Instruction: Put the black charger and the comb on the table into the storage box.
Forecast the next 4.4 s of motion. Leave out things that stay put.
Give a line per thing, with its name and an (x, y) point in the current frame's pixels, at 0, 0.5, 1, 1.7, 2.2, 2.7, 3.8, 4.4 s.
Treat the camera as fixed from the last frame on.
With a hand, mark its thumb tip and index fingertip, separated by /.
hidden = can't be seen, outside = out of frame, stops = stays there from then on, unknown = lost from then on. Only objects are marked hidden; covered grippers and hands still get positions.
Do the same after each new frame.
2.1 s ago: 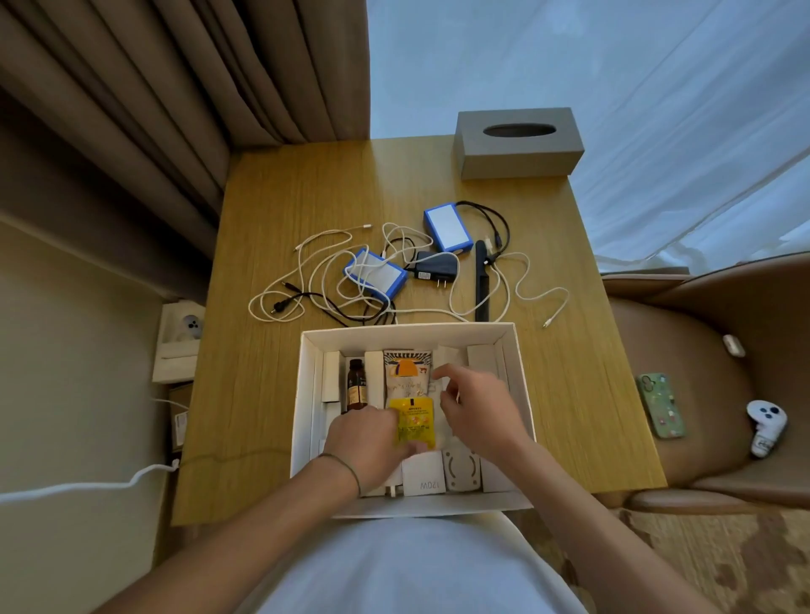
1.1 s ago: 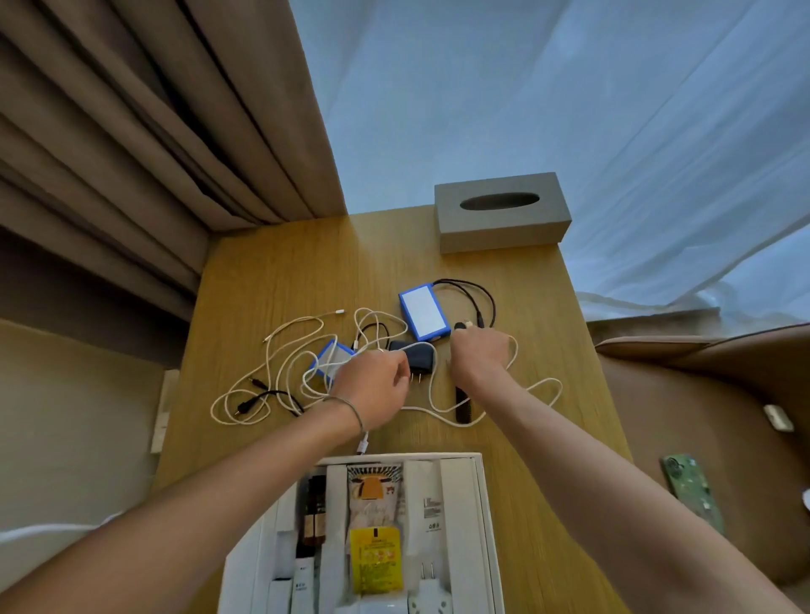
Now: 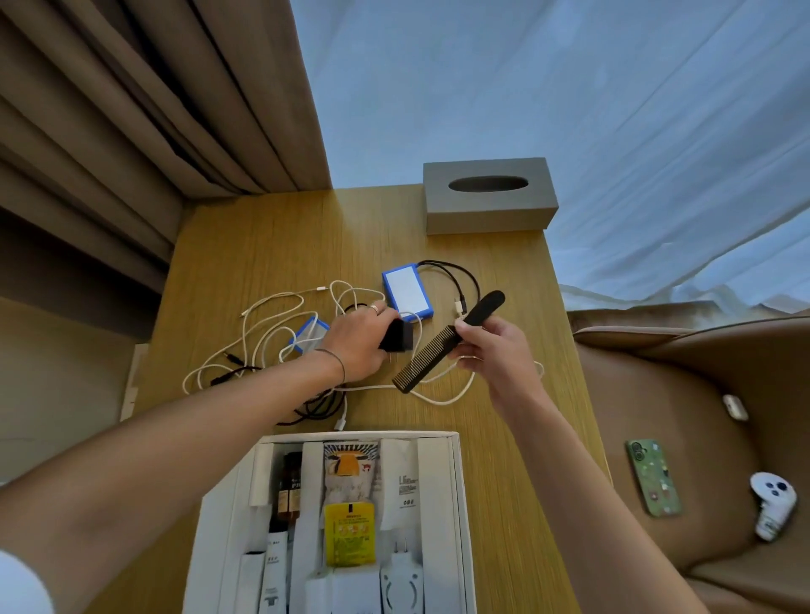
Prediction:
black comb: (448, 341) (364, 492) (300, 565) stops
black charger with cord: (394, 334) (352, 295) (259, 272) (91, 131) (261, 353) (103, 223) (205, 312) (165, 287)
left hand: (386, 349)/(398, 317) (353, 332)/(337, 282) (263, 312)/(235, 259) (47, 164)/(39, 132) (197, 410)/(221, 339) outside/(30, 219) (155, 359)/(157, 303) (122, 327)/(93, 283)
right hand: (457, 323)/(452, 326) (372, 455)/(368, 461) (339, 438)/(336, 445) (260, 355)/(238, 373) (268, 311)/(238, 321) (255, 341)/(240, 356) (143, 366)/(144, 399) (141, 431)/(157, 462)

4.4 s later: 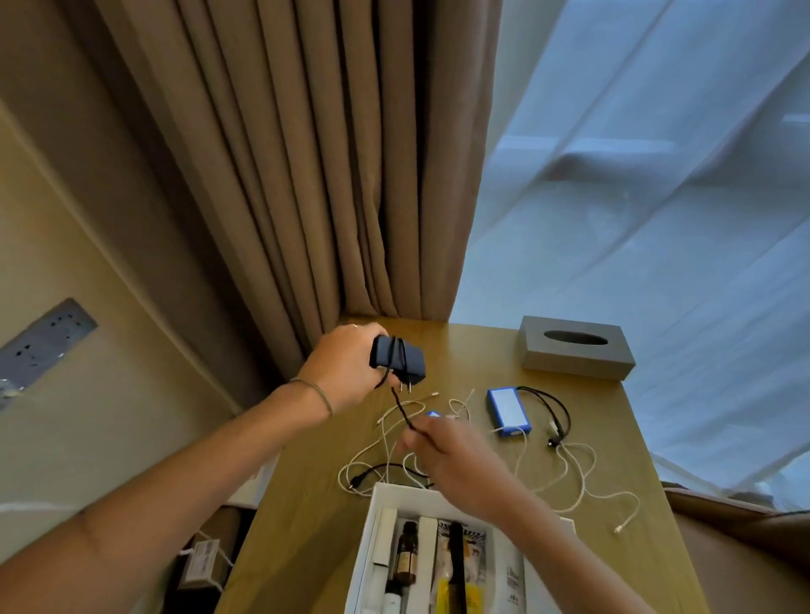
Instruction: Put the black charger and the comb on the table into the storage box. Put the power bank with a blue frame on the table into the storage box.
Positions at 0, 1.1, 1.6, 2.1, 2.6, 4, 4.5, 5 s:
black charger with cord: (397, 358) (430, 416) (415, 472) (438, 478) (466, 515) (479, 577) stops
left hand: (395, 372)/(389, 345) (401, 436)/(430, 394) (395, 479)/(422, 450) (416, 502)/(429, 455) (432, 543)/(456, 502) (386, 490)/(403, 477) (472, 446)/(487, 443) (510, 399)/(501, 383)
right hand: (406, 431)/(402, 457) (440, 381)/(443, 411) (424, 443)/(427, 461) (467, 449)/(441, 463) (478, 534)/(465, 496) (490, 512)/(473, 505) (574, 448)/(558, 442) (562, 434)/(549, 427)

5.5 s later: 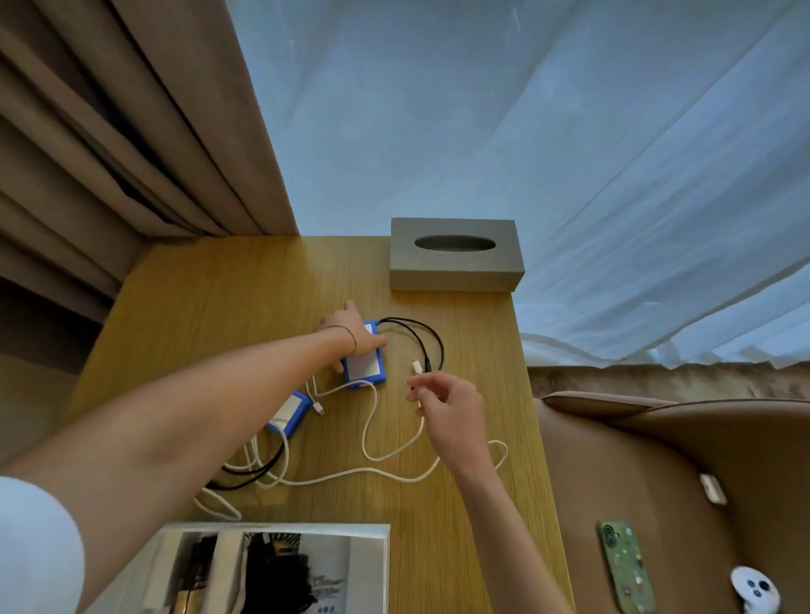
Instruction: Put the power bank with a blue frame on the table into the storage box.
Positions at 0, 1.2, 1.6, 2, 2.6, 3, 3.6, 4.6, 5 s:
blue-framed power bank: (363, 357) (281, 387) (239, 404) (275, 518) (361, 606) (361, 572) (344, 582) (349, 590) (349, 590)
blue-framed power bank: (289, 413) (289, 413) (289, 413) (289, 413) (289, 413) (289, 413) (289, 413) (272, 403) (287, 408)
left hand: (383, 337)/(350, 307) (243, 410)/(221, 349) outside outside outside outside outside (226, 390)/(252, 377) (251, 412)/(280, 385)
right hand: (421, 389)/(407, 380) (274, 378)/(278, 385) (233, 422)/(245, 419) (263, 598)/(261, 572) outside outside outside (272, 424)/(247, 413) (282, 414)/(260, 404)

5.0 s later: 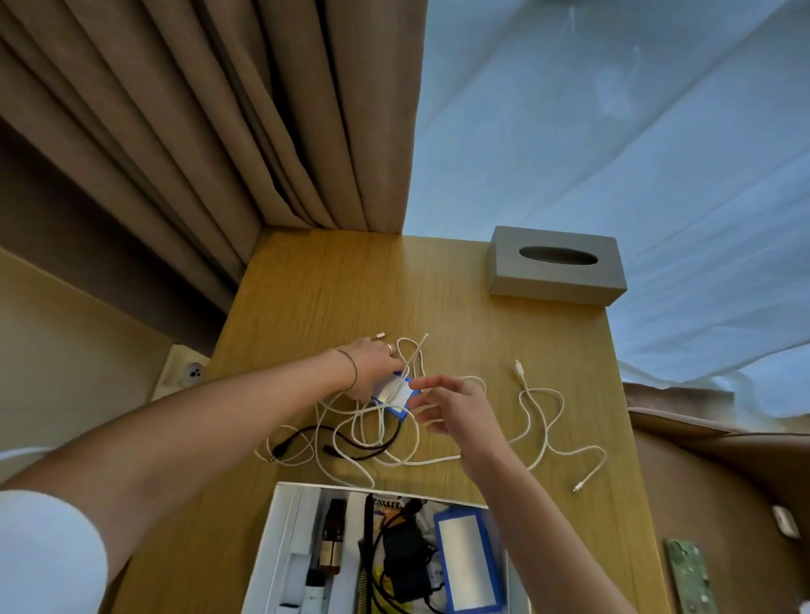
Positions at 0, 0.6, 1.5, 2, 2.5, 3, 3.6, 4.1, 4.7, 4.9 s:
blue-framed power bank: (394, 394) (390, 374) (283, 366) (274, 453) (188, 453) (216, 559) outside outside outside outside
left hand: (373, 394)/(396, 372) (372, 388)/(382, 361) (295, 376)/(275, 352) (274, 431)/(276, 391) (194, 420)/(193, 377) (217, 521)/(223, 467) outside/(328, 612) outside/(329, 601) outside/(328, 594) (336, 573)/(341, 559)
right hand: (428, 399)/(409, 388) (412, 351)/(395, 340) (355, 347)/(346, 359) (317, 353)/(306, 355) (404, 399)/(389, 330) (321, 400)/(287, 370) outside outside (354, 600)/(343, 585) (374, 532)/(356, 527)

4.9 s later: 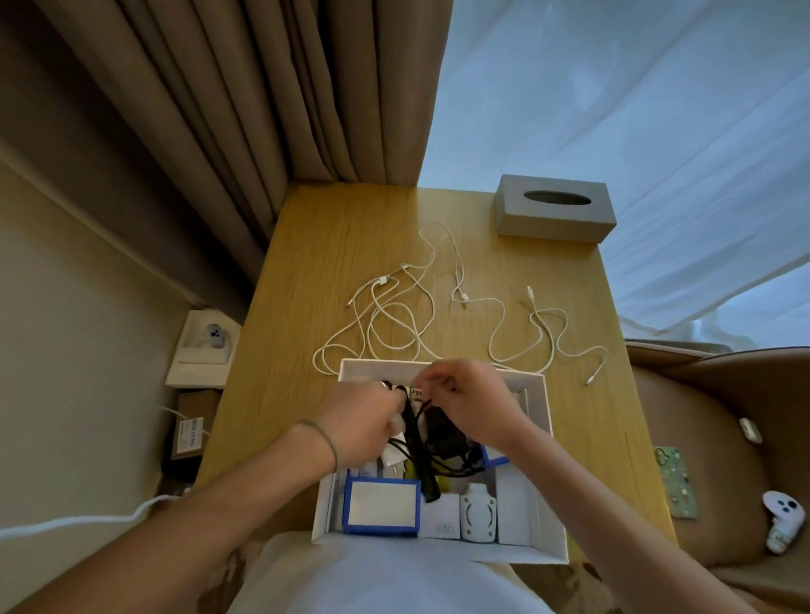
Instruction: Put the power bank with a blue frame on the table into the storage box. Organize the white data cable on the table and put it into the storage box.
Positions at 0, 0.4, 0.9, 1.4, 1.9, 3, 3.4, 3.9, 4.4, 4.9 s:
white data cable: (397, 322) (397, 322) (443, 299) (501, 240) (421, 160) (371, 180) (364, 229) (348, 229) (410, 302) (382, 328)
left hand: (398, 417)/(399, 411) (424, 321)/(432, 321) (436, 349)/(428, 347) (471, 248)/(467, 264) (392, 112)/(412, 118) (359, 197)/(378, 235) (405, 238)/(396, 217) (381, 230)/(365, 257) (450, 305)/(436, 349) (387, 292)/(421, 330)
right hand: (428, 382)/(413, 381) (462, 306)/(448, 304) (489, 308)/(476, 306) (481, 267)/(476, 245) (417, 263)/(403, 256) (438, 212)/(418, 253) (384, 256)/(383, 295) (425, 329)/(423, 351) (454, 236)/(445, 263) (400, 346)/(402, 384)

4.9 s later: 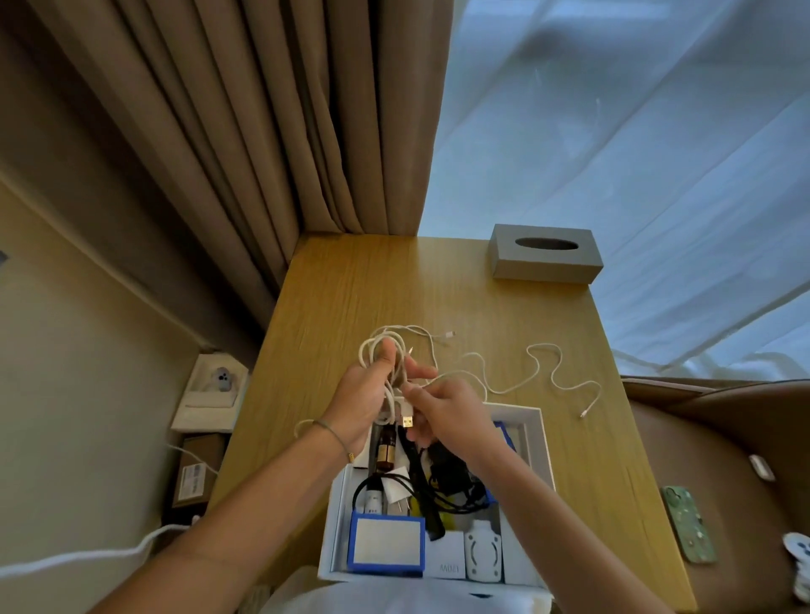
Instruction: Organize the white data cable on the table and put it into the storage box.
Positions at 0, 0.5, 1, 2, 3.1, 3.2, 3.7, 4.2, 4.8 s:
white data cable: (386, 367) (427, 436) (462, 497) (440, 478) stops
white data cable: (533, 361) (533, 361) (533, 361) (512, 386) (481, 259) (470, 240) (481, 304) (435, 252) (401, 336)
left hand: (391, 335)/(421, 369) (447, 449)/(418, 436) (477, 533)/(458, 468) (477, 369)/(475, 368) (480, 221)/(497, 244) (460, 201)/(483, 218) (490, 257)/(457, 260) (391, 211)/(429, 246) (388, 229)/(395, 274)
right hand: (403, 384)/(405, 420) (467, 426)/(457, 437) (496, 449)/(484, 460) (536, 373)/(520, 376) (487, 285)/(467, 267) (476, 277)/(452, 293) (480, 285)/(481, 306) (448, 260)/(452, 298) (400, 349)/(407, 377)

